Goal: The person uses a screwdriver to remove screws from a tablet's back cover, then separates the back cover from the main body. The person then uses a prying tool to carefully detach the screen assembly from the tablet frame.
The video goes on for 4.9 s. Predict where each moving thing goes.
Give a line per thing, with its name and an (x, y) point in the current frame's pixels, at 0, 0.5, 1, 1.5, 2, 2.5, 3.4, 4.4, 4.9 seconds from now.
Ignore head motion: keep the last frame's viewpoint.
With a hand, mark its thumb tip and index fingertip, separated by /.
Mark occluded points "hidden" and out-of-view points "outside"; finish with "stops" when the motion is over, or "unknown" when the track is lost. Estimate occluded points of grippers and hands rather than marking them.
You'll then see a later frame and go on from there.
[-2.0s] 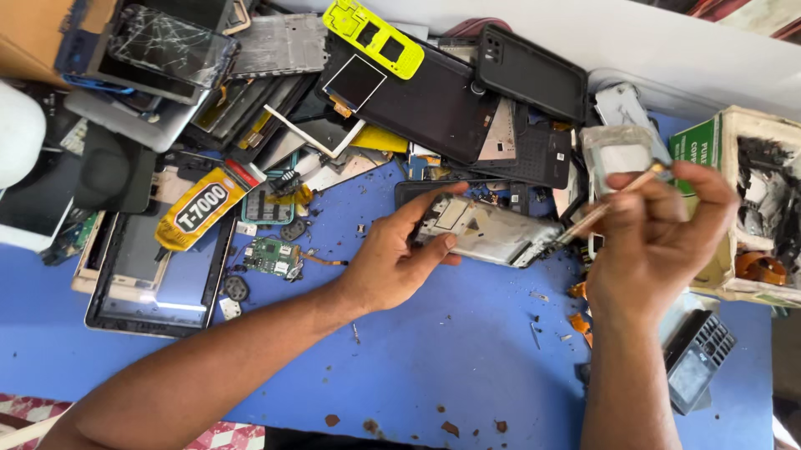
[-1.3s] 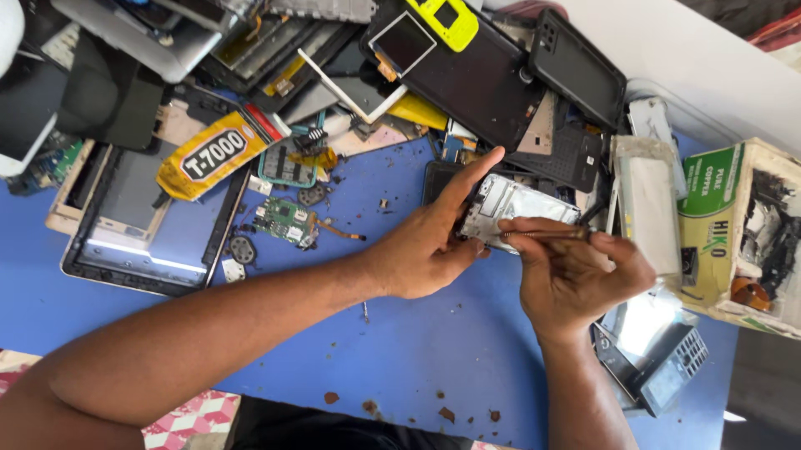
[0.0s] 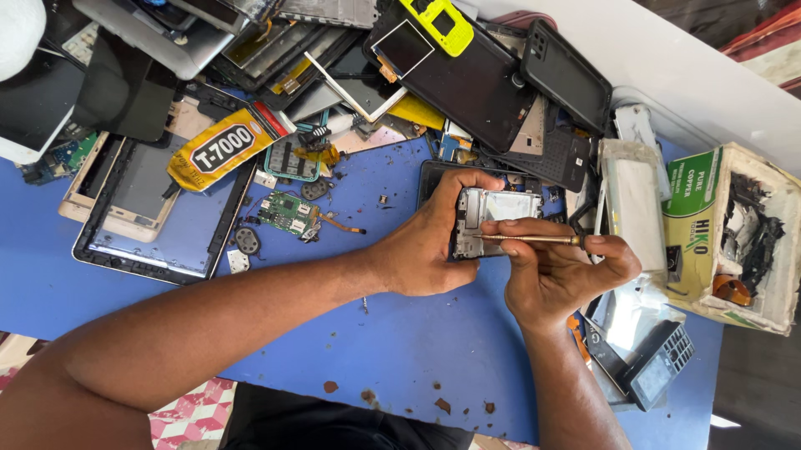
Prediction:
silver phone chassis with black rim: (498, 222) (498, 219) (494, 208) (500, 205) (509, 205) (501, 206) (502, 195) (505, 198) (502, 191)
copper precision screwdriver: (532, 239) (533, 242) (513, 234) (553, 204) (563, 223) (511, 236) (502, 230) (502, 236) (497, 220)
left hand: (470, 262)/(489, 180) (472, 257)/(488, 190) (460, 244)/(472, 184) (488, 240)/(487, 166) (488, 247)/(492, 166) (480, 242)/(490, 165) (484, 233)/(486, 159) (490, 232)/(491, 161) (485, 223)/(485, 157)
right hand: (512, 236)/(579, 239) (513, 244)/(579, 243) (491, 225)/(554, 238) (540, 199)/(603, 212) (555, 221)/(657, 230) (500, 230)/(563, 246) (489, 227)/(543, 251) (492, 223)/(541, 242) (482, 216)/(536, 232)

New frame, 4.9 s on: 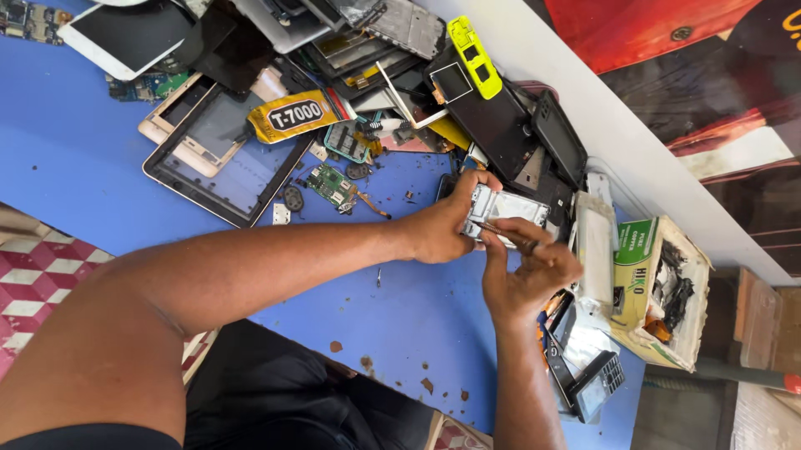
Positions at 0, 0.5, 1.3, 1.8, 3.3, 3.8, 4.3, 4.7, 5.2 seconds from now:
silver phone chassis with black rim: (506, 217) (516, 247) (504, 257) (491, 259) (441, 291) (431, 288) (426, 280) stops
copper precision screwdriver: (507, 235) (620, 255) hidden hidden (466, 270) (450, 267) (448, 261) (451, 259) (448, 267)
left hand: (485, 241)/(499, 188) (484, 277)/(525, 215) (518, 220)/(511, 204) (505, 224)/(508, 210) (398, 259)/(417, 235) (403, 257)/(420, 241) (403, 251)/(417, 240) (403, 256)/(421, 237) (409, 246)/(423, 239)
right hand: (492, 231)/(539, 248) (613, 250)/(663, 249) (506, 262)/(501, 253) (491, 265)/(490, 260) (453, 277)/(497, 261) (428, 270)/(476, 254) (430, 268)/(476, 250) (434, 264)/(481, 246) (438, 266)/(472, 266)

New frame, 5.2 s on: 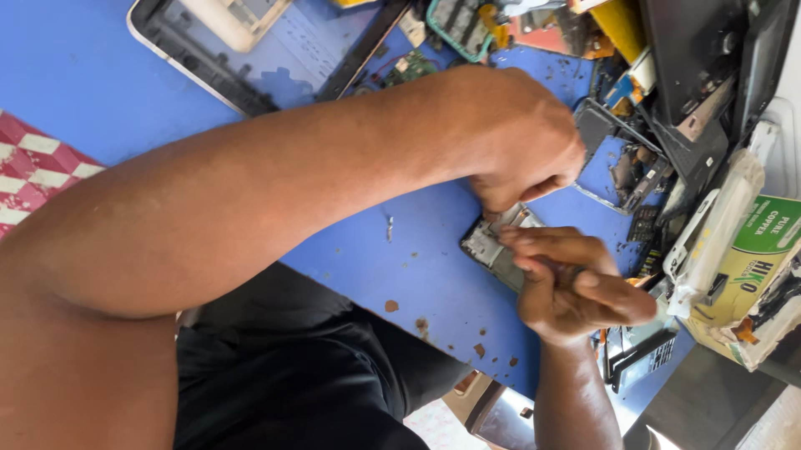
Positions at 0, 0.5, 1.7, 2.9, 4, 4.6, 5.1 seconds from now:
silver phone chassis with black rim: (504, 254) (510, 260) (504, 258) (516, 254) (515, 257) (517, 254) (525, 258)
copper precision screwdriver: (544, 260) (565, 258) (527, 266) (547, 253) (529, 259) (541, 250) (619, 240)
left hand: (487, 205)/(509, 198) (479, 205)/(512, 200) (482, 213)/(506, 200) (486, 203)/(513, 193) (490, 207)/(513, 217) (486, 201)/(513, 218) (503, 221)/(520, 212)
right hand: (525, 248)/(590, 278) (547, 245)/(611, 257) (515, 262)/(567, 278) (547, 250)/(613, 266) (529, 258)/(603, 268) (518, 263)/(601, 265) (612, 232)/(705, 256)

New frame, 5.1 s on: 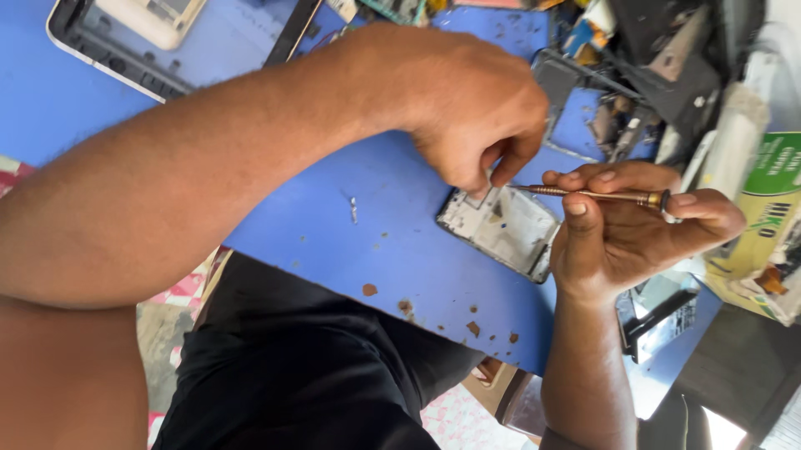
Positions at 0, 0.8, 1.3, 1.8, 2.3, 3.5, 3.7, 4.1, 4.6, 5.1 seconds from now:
copper precision screwdriver: (588, 195) (600, 193) (589, 189) (567, 173) (554, 179) (551, 178) (551, 176) (549, 173) (555, 172) (544, 167)
left hand: (470, 191)/(487, 181) (503, 189)/(506, 176) (469, 145)/(480, 137) (459, 153)/(469, 150) (464, 149)/(469, 148) (468, 162)/(491, 159) (465, 159)/(492, 159) (466, 168)/(488, 157) (465, 163)/(492, 159) (461, 159)/(483, 158)
right hand: (580, 188)/(676, 199) (594, 185)/(687, 204) (577, 181)/(669, 193) (553, 173)/(633, 177) (544, 173)/(620, 178) (528, 185)/(608, 184) (532, 173)/(608, 176) (522, 175)/(611, 174) (534, 164)/(605, 169) (530, 173)/(604, 172)

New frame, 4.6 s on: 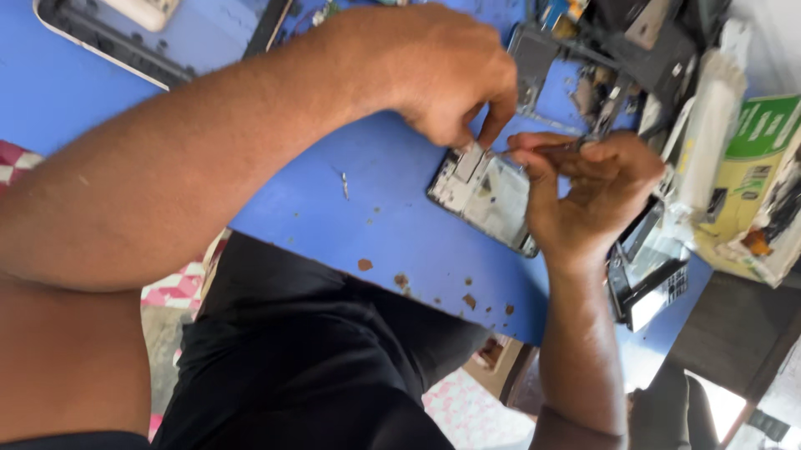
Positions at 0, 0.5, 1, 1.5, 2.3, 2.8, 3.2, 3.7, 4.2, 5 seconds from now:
right hand: (524, 144)/(592, 144) (520, 153)/(591, 148) (515, 148)/(594, 150) (514, 162)/(585, 145) (533, 158)/(598, 145) (533, 151)/(605, 149) (530, 152)/(595, 156) (517, 150)/(601, 139) stops

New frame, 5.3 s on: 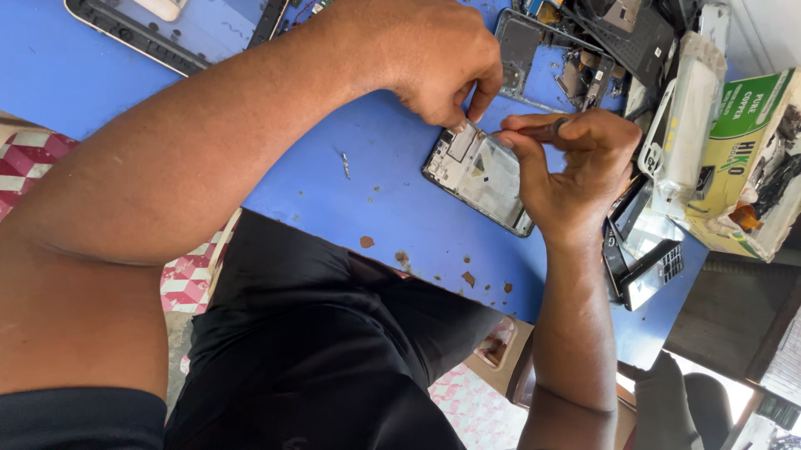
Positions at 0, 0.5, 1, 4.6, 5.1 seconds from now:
silver phone chassis with black rim: (482, 177) (483, 180) (480, 182) (556, 96) (556, 96)
copper precision screwdriver: (523, 130) (533, 128) (524, 133) (561, 149) (559, 145)
left hand: (452, 130)/(471, 115) (449, 133)/(466, 120) (445, 135)/(463, 117) outside outside
right hand: (509, 130)/(573, 125) (514, 133)/(584, 121) (504, 138)/(569, 126) (531, 136)/(545, 130) (531, 133)/(545, 126)

